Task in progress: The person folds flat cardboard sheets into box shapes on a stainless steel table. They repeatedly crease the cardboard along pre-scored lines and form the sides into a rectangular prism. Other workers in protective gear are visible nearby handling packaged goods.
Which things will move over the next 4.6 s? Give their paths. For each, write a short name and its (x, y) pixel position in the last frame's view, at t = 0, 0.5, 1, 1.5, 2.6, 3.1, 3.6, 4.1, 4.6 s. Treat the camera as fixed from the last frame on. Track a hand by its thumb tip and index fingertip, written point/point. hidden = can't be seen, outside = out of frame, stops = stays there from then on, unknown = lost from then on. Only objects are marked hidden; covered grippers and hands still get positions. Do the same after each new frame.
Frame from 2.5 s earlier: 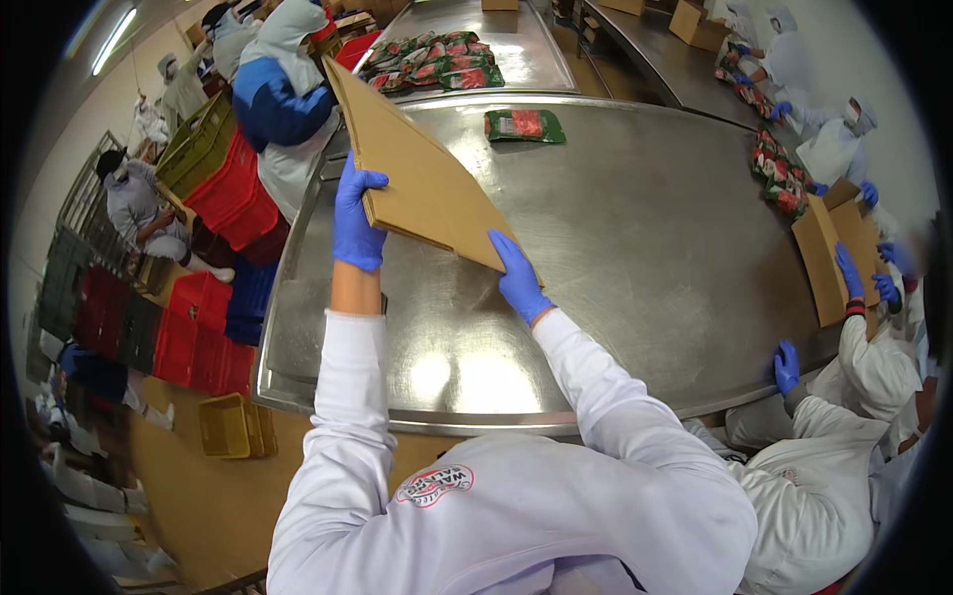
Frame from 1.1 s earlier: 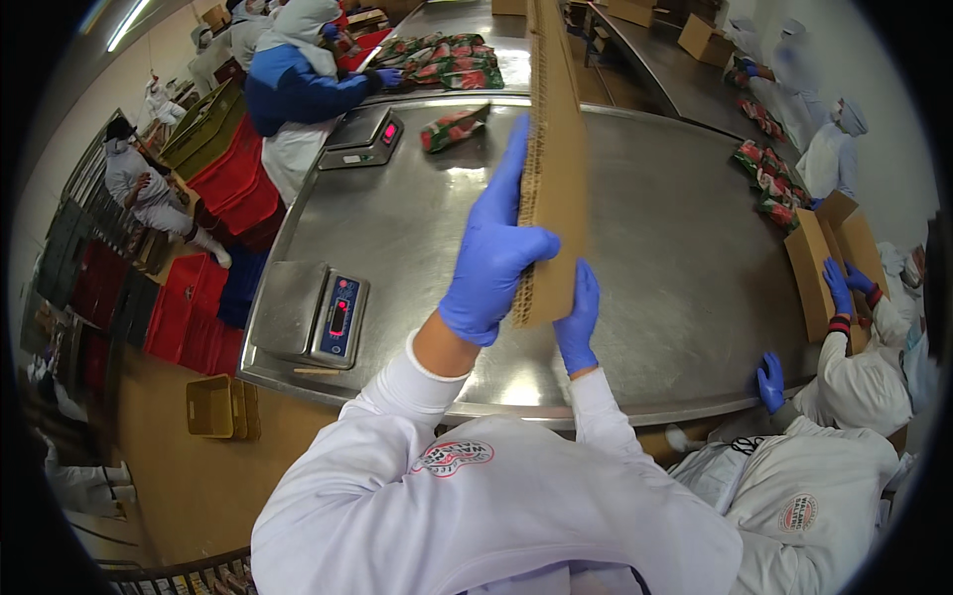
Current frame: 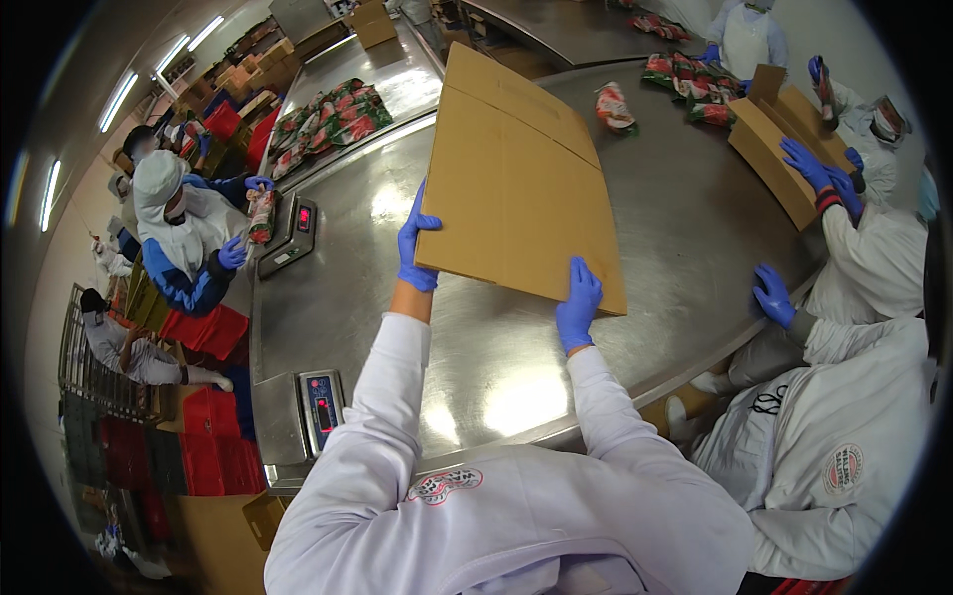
flattened brown cardboard box: (518, 186) (461, 228) (296, 288) (416, 190) (342, 244) (332, 235) (551, 144) (367, 162) (453, 156)
left hand: (436, 221)/(436, 175) (456, 329)/(403, 251) (280, 369)/(247, 308) (374, 207)/(381, 170) (304, 401)/(250, 272) (296, 283)/(282, 235) (496, 178)/(497, 126) (309, 212)/(299, 166) (395, 160)/(395, 130)
right hand: (574, 289)/(575, 259) (573, 308)/(571, 289) (438, 331)/(412, 310) (515, 273)/(498, 243) (449, 311)/(453, 276) (441, 290)/(417, 263) (602, 255)/(603, 220) (459, 230)/(441, 200) (521, 227)/(515, 201)

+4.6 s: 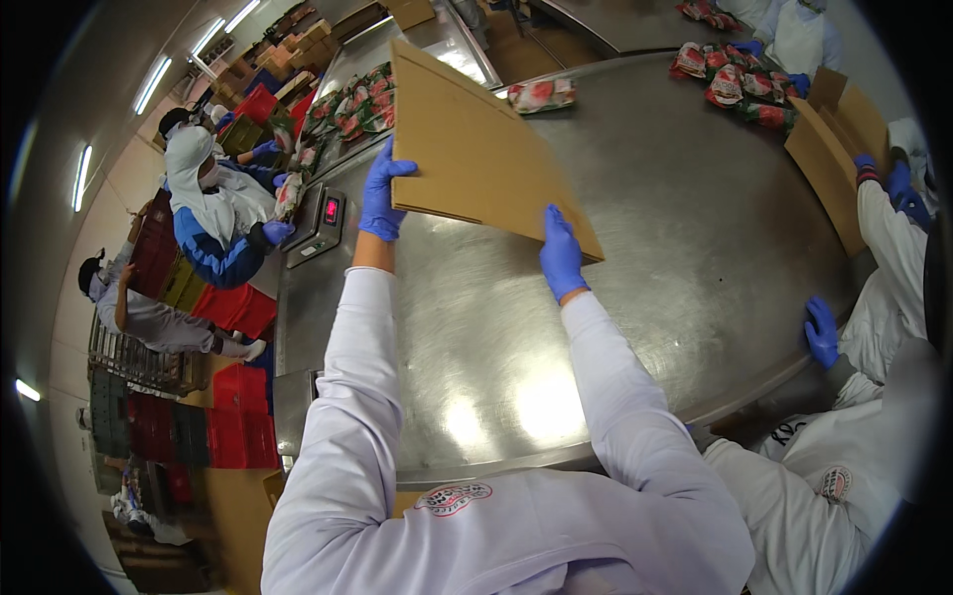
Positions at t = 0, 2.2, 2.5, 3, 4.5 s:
flattened brown cardboard box: (479, 156) (339, 363) (394, 249) (630, 172) (632, 190)
left hand: (409, 164)/(413, 128) (301, 385)/(254, 335) (383, 301)/(362, 252) (586, 214)/(586, 156) (573, 241)/(579, 191)
right hand: (555, 235)/(549, 206) (430, 383)/(411, 360) (484, 298)/(450, 277) (668, 267)/(655, 230) (657, 282)/(660, 249)

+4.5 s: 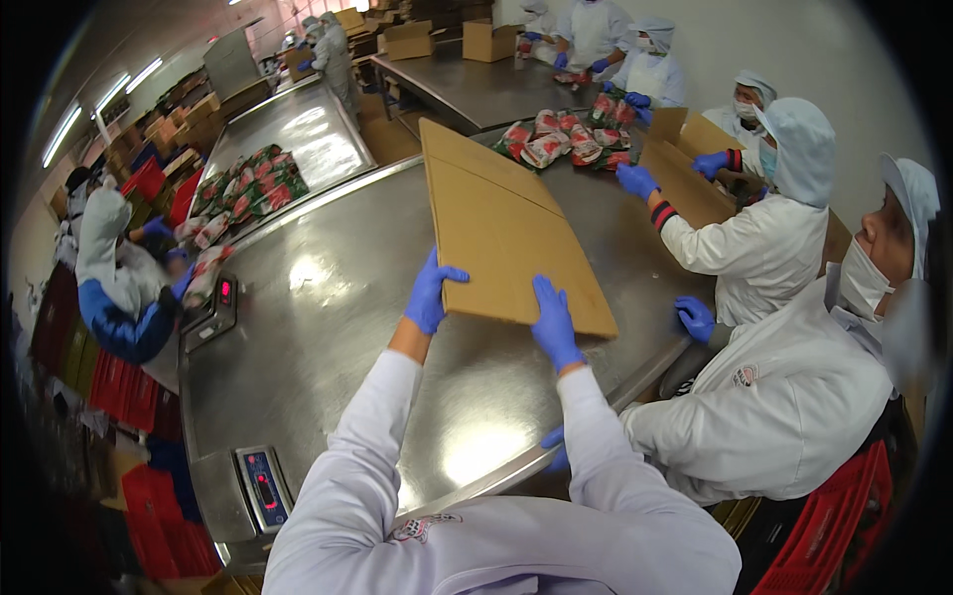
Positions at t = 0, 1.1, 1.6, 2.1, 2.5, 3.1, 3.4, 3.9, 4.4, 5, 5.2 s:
flattened brown cardboard box: (506, 235) (327, 312) (466, 230) (265, 348) (277, 323) (476, 212) (435, 245) (330, 396) (274, 284) (273, 392) (313, 335)
left hand: (466, 278)/(465, 240) (274, 371)/(271, 356) (405, 253)/(397, 241) (245, 451)/(225, 430) (239, 372)/(233, 363) (415, 218)/(408, 209) (380, 297)/(365, 281) (304, 482)/(300, 470) (253, 459)/(228, 428) (236, 487)/(221, 470) (265, 412)/(253, 397)
right hand: (538, 308)/(535, 282) (453, 308)/(461, 302) (572, 306)/(570, 301) (428, 330)/(429, 319) (402, 303)/(409, 295) (566, 269)/(570, 265) (563, 292)/(563, 285) (487, 314)/(491, 299) (563, 297)/(568, 269) (412, 349)/(418, 336) (444, 322)/(448, 313)

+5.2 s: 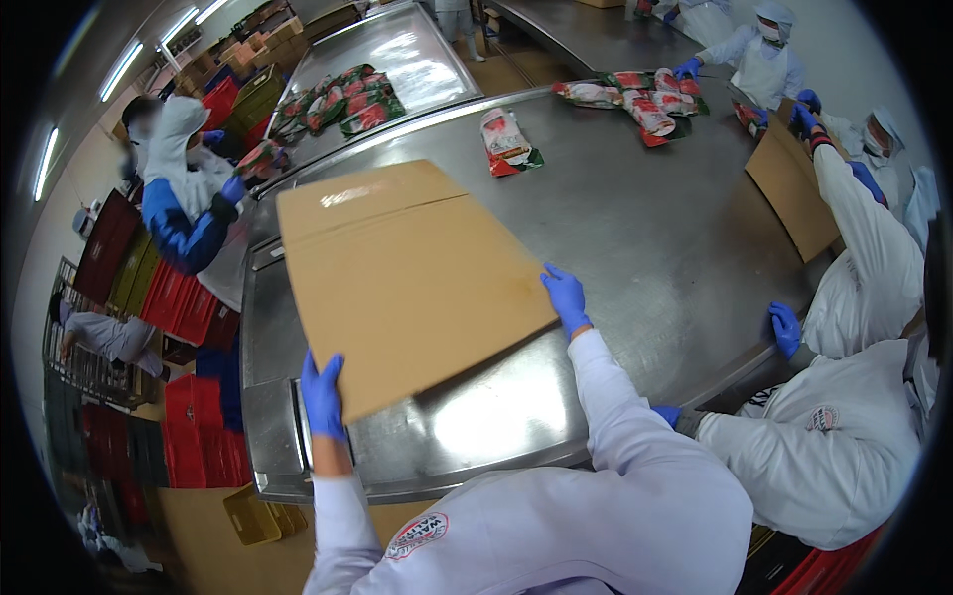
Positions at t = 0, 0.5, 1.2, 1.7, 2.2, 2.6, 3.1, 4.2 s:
flattened brown cardboard box: (405, 280) (624, 214) (440, 304) (532, 193) (622, 167) (616, 193) (609, 168) (458, 548)
left hand: (339, 356)/(327, 337) (537, 214)/(522, 196) (291, 405)/(316, 367) (473, 240)/(425, 228) (588, 195)/(542, 183) (531, 313)/(508, 281) (438, 449)/(416, 435) (505, 457)/(527, 448)
right hand: (543, 277)/(547, 267) (697, 309)/(701, 303) (587, 309)/(576, 293) (574, 333)/(578, 307) (660, 358)/(658, 345) (652, 287)/(650, 280) (659, 228)/(649, 221) (857, 404)/(848, 362)

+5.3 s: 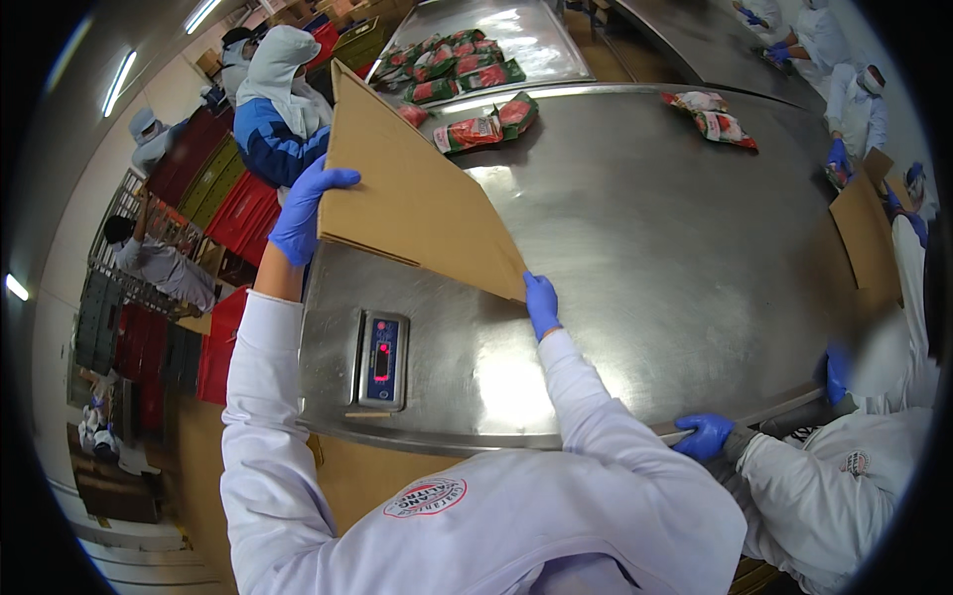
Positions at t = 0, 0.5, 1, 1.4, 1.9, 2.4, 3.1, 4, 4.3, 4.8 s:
flattened brown cardboard box: (410, 196) (566, 167) (450, 104) (551, 116) (697, 154) (510, 148) (348, 190) (400, 150) (533, 156) (743, 163)
left hand: (354, 179)/(364, 154) (493, 159)/(503, 123) (375, 93)/(383, 66) (480, 76)/(489, 59) (643, 92)/(648, 75) (390, 196)/(394, 110) (272, 215)/(278, 165) (286, 169)/(297, 118) (437, 141)/(449, 116) (709, 127)/(707, 102)
right hand: (528, 272)/(530, 281) (617, 291)/(617, 293) (553, 196)/(557, 201) (619, 208)/(627, 213) (707, 279)/(710, 283) (601, 270)/(612, 258) (470, 275)/(476, 267) (516, 267)/(530, 256) (618, 264)/(627, 261) (721, 266)/(743, 253)

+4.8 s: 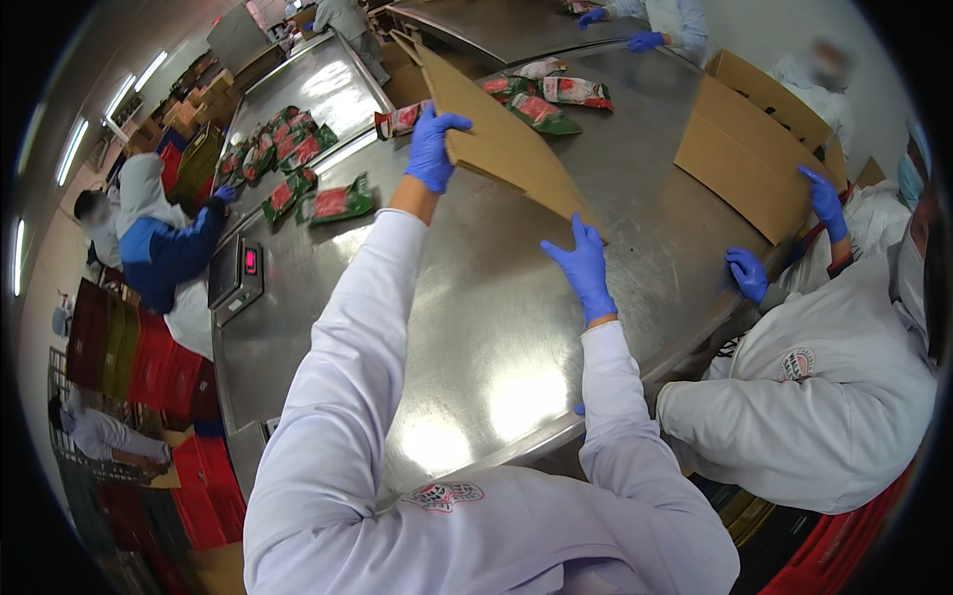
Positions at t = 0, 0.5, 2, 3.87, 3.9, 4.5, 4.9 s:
flattened brown cardboard box: (499, 141) (349, 241) (495, 140) (356, 352) (356, 349) (425, 353) (412, 383)
left hand: (461, 124)/(456, 98) (300, 310)/(279, 263) (449, 149)/(431, 140) (321, 421)/(311, 382) (314, 412)/(305, 375) (342, 309)/(321, 274) (309, 347)/(300, 320)
right hand: (551, 241)/(572, 216) (477, 273)/(456, 247) (554, 189)/(548, 170) (453, 441)/(420, 410) (453, 434)/(420, 402) (525, 458)/(493, 424) (512, 454)/(469, 422)

